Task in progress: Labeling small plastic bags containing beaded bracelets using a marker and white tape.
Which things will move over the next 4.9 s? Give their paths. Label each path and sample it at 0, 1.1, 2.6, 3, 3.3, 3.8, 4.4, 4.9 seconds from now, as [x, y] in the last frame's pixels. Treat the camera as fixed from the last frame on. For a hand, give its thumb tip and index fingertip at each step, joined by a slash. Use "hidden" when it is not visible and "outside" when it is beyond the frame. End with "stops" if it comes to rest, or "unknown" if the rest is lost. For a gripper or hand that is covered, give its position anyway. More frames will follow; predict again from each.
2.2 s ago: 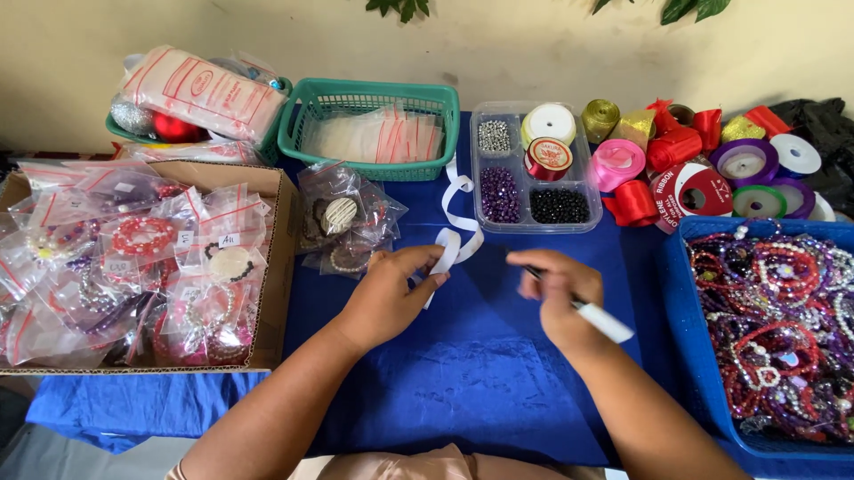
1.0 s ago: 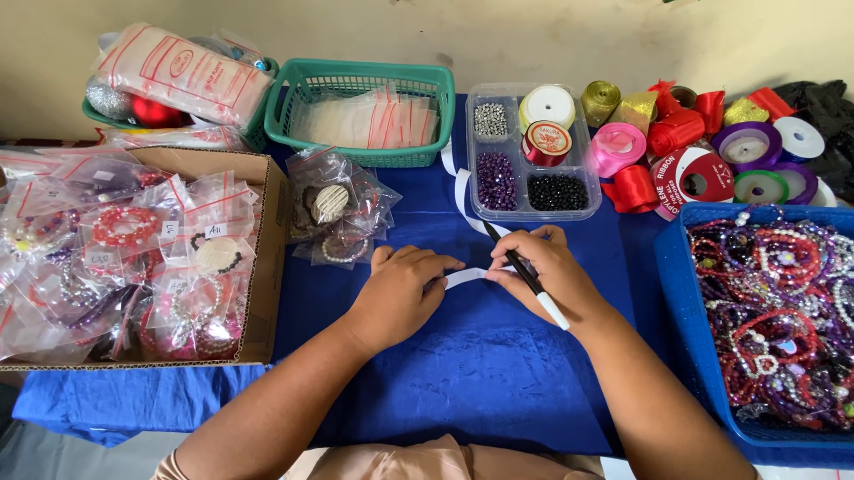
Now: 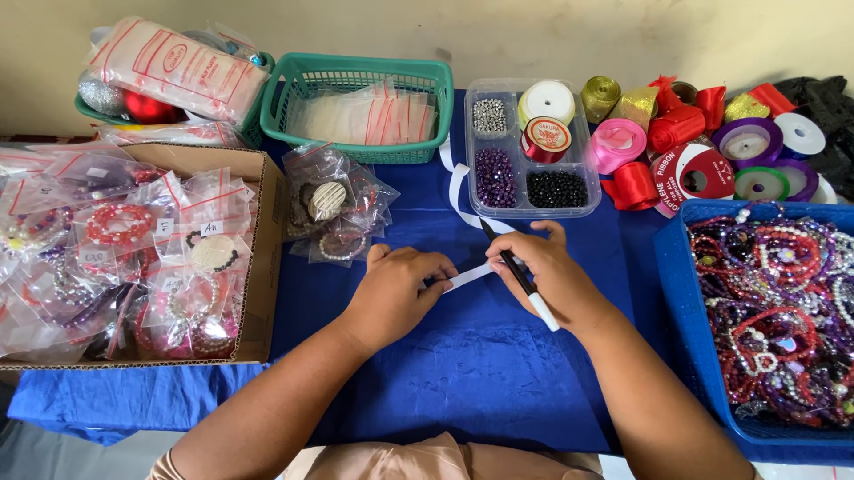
black marker with white cap: [519, 275] [526, 266] [521, 253] [534, 260] stops
white label tape roll: [454, 280] [451, 282] [441, 266] [447, 267] [451, 268] [437, 259] [392, 290] [392, 290]
bag with cream and brown bracelet: [324, 197] [324, 197] [324, 197] [324, 197] [324, 197] [324, 197] [320, 184] [353, 200]
left hand: [448, 290]/[450, 280] [447, 289]/[447, 285] [435, 271]/[441, 268] [440, 275]/[445, 269] [448, 275]/[457, 267] [431, 268]/[443, 251] [362, 224]/[331, 186] [376, 215]/[348, 182]
right hand: [495, 272]/[493, 258] [485, 272]/[491, 269] [552, 235]/[542, 224] [463, 275]/[472, 258] [460, 278]/[469, 262] [483, 268]/[500, 274] [472, 270]/[485, 259] [475, 258]/[479, 237]

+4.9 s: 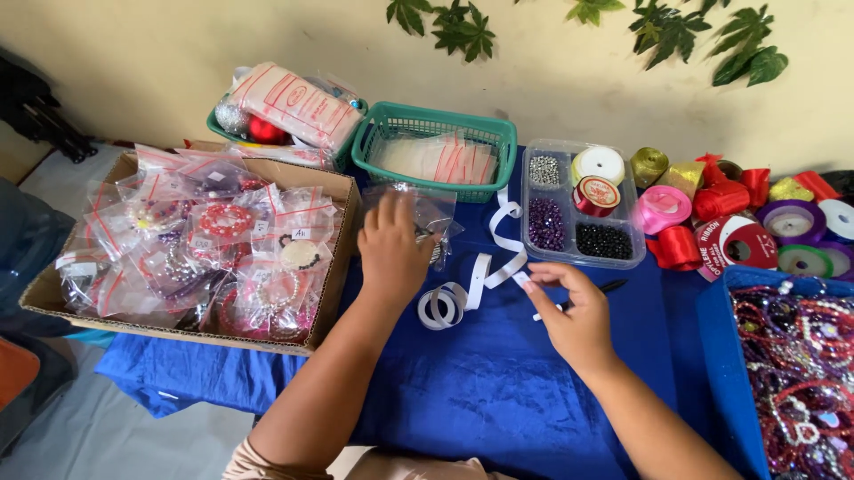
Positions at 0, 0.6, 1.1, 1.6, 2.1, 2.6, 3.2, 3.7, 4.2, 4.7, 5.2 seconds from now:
black marker with white cap: [582, 300] [582, 300] [582, 300] [582, 300] [582, 300] [582, 300] [582, 300] [567, 300] [654, 298] [561, 302] [583, 300]
white label tape roll: [440, 307] [440, 307] [440, 307] [440, 307] [440, 307] [440, 307] [440, 307] [449, 305] [501, 284] [506, 303] [503, 301]
bag with cream and brown bracelet: [420, 220] [477, 221] [493, 249] [486, 254] [478, 224] [305, 228] stops
left hand: [438, 236]/[419, 203] [480, 214]/[469, 207] [489, 237]/[491, 232] [491, 242]/[491, 225] [436, 208]/[455, 199] [471, 228]/[472, 218] [455, 234]/[467, 224] [463, 311]/[464, 290] [504, 304]/[496, 304] [510, 308]/[504, 306] [505, 306]/[502, 300]
right hand: [527, 286]/[533, 268] [503, 241]/[504, 236] [509, 241]/[514, 235] [509, 245]/[509, 244] [506, 228]/[504, 212] [329, 210]/[339, 193] [548, 267]/[535, 248] [600, 298]/[594, 290] [641, 262]/[601, 264] [526, 304]/[532, 272] [546, 278]/[546, 262]

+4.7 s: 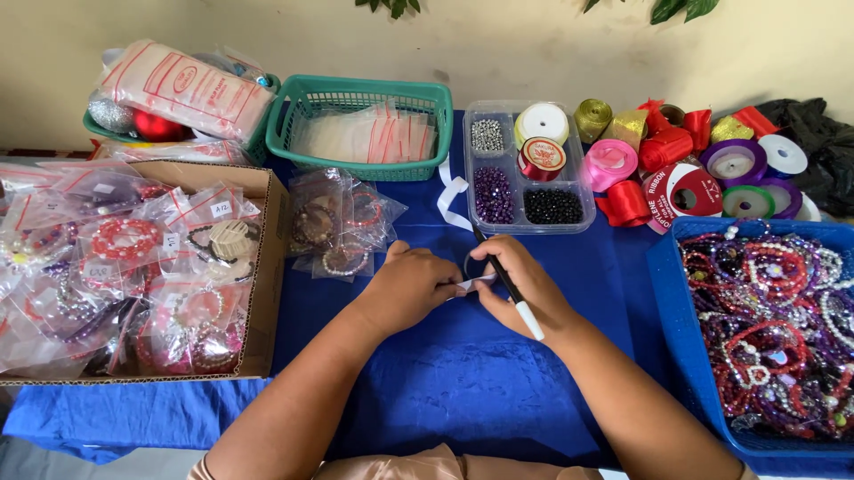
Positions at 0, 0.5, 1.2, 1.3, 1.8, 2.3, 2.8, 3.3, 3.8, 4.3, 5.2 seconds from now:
black marker with white cap: [508, 283] [528, 280] [535, 267] [531, 268] [520, 278] [522, 277] [522, 276] [533, 278] [510, 306] [495, 318] [495, 318]
white label tape roll: [460, 285] [456, 285] [448, 285] [447, 284] [448, 287] [449, 286] [449, 286] [449, 283] [448, 271] [452, 271] [384, 310]
left hand: [461, 294]/[455, 292] [456, 292]/[451, 286] [444, 295]/[448, 280] [446, 295]/[448, 281] [447, 296]/[445, 288] [448, 297]/[445, 290] [445, 296]/[444, 290] [445, 293]/[442, 286] [447, 283]/[445, 277] [453, 276]/[461, 266] [386, 224]/[338, 213]
right hand: [476, 288]/[476, 254] [490, 260]/[487, 243] [487, 269]/[486, 265] [488, 272]/[487, 271] [476, 281]/[481, 281] [480, 278]/[485, 277] [478, 276]/[484, 276] [483, 276]/[487, 273] [517, 264]/[506, 254] [466, 278]/[477, 267] [478, 273]/[492, 265]

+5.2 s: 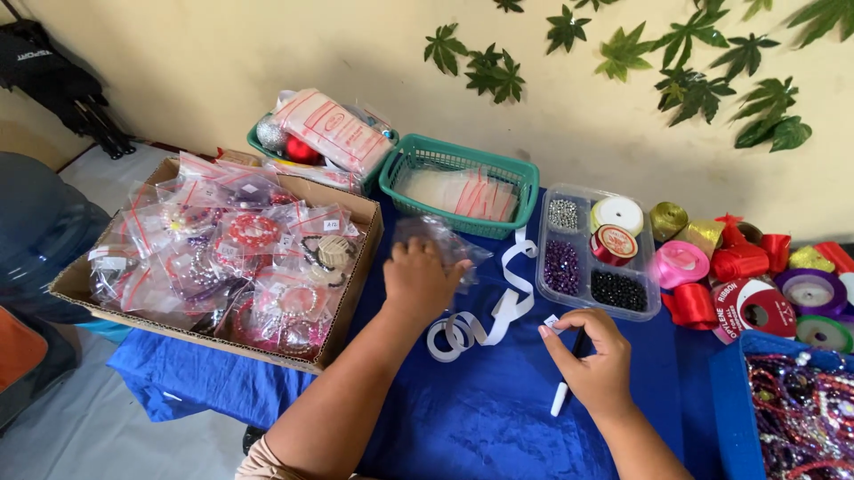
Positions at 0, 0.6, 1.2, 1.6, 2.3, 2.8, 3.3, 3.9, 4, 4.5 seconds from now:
bag with purple bracelet: [424, 247] [429, 270] [488, 265] [532, 309] [538, 315] [517, 288] [409, 236] [329, 249] stops
left hand: [464, 265]/[423, 245] [461, 263]/[422, 251] [496, 267]/[486, 251] [535, 322]/[547, 298] [542, 321]/[542, 305] [509, 285]/[512, 266] [481, 291]/[490, 269] [486, 293]/[488, 285] [486, 281]/[486, 258] [500, 341]/[480, 326]
right hand: [545, 330]/[560, 326] [553, 320]/[561, 311] [559, 319]/[565, 313] [560, 319]/[568, 315] [561, 323]/[587, 306] [540, 323]/[550, 314] [430, 255]/[434, 244] [463, 278]/[460, 262] [506, 291]/[503, 279] [595, 356]/[583, 346]

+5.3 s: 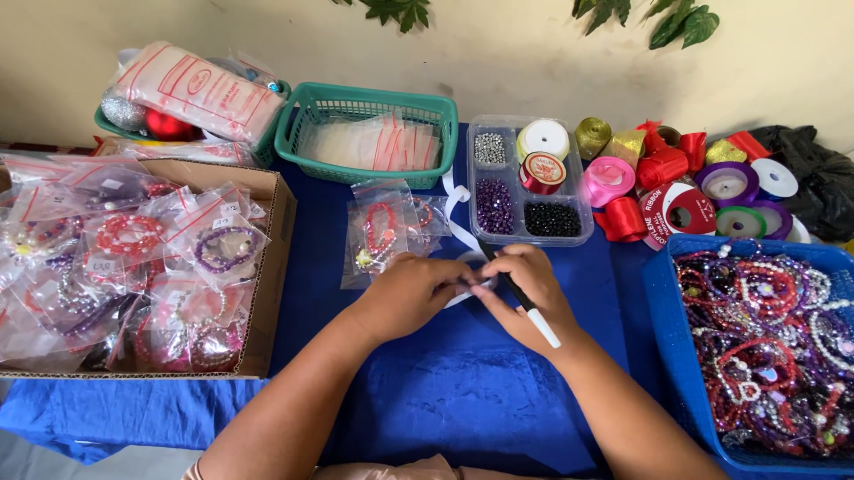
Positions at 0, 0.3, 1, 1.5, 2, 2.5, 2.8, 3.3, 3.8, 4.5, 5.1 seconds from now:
black marker with white cap: [519, 293] [537, 282] [538, 291] [524, 273] [519, 275] [525, 272] [547, 277] [513, 298] [469, 300] stops
white label tape roll: [454, 292] [459, 288] [458, 291] [456, 291] [456, 292] [457, 291] [455, 290] [449, 281] [455, 282] [454, 286] [387, 317]
left hand: [464, 291]/[471, 282] [461, 302]/[464, 276] [455, 294]/[452, 287] [453, 291]/[450, 290] [454, 291]/[449, 291] [453, 291]/[449, 290] [453, 293]/[449, 288] [457, 279]/[452, 280] [455, 282]/[455, 278] [459, 288]/[467, 281] [391, 222]/[364, 196]
right hand: [477, 291]/[489, 272] [493, 274]/[504, 264] [506, 272]/[491, 254] [486, 283]/[488, 283] [483, 283]/[486, 283] [488, 281]/[490, 282] [498, 276]/[501, 274] [540, 267]/[527, 263] [466, 297]/[481, 280] [475, 288]/[481, 283] [500, 282]/[513, 287]

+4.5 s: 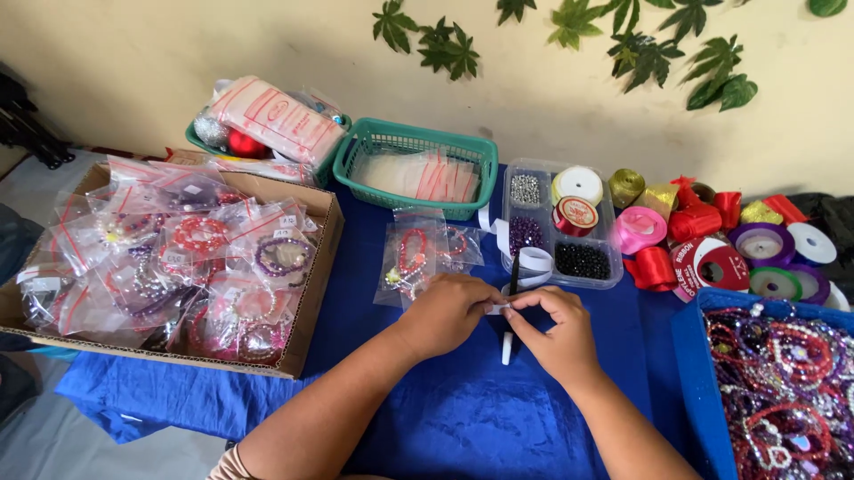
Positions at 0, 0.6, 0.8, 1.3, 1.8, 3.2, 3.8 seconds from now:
white label tape roll: [488, 307] [421, 329] stops
bag with red bracelet: [414, 249] [421, 245] [422, 243] [425, 233] [477, 261] [486, 266] [385, 249]
left hand: [494, 308]/[503, 303] [434, 240]/[412, 213] [434, 239]/[415, 222] [428, 241]/[420, 206] [475, 270]/[470, 220] [482, 269]/[467, 218] [450, 259]/[447, 223]
right hand: [508, 312]/[515, 307] [533, 309]/[546, 316] [528, 310]/[540, 312] [527, 301]/[535, 286] [530, 298]/[530, 291] [512, 306]/[524, 275] [399, 262]/[405, 235]

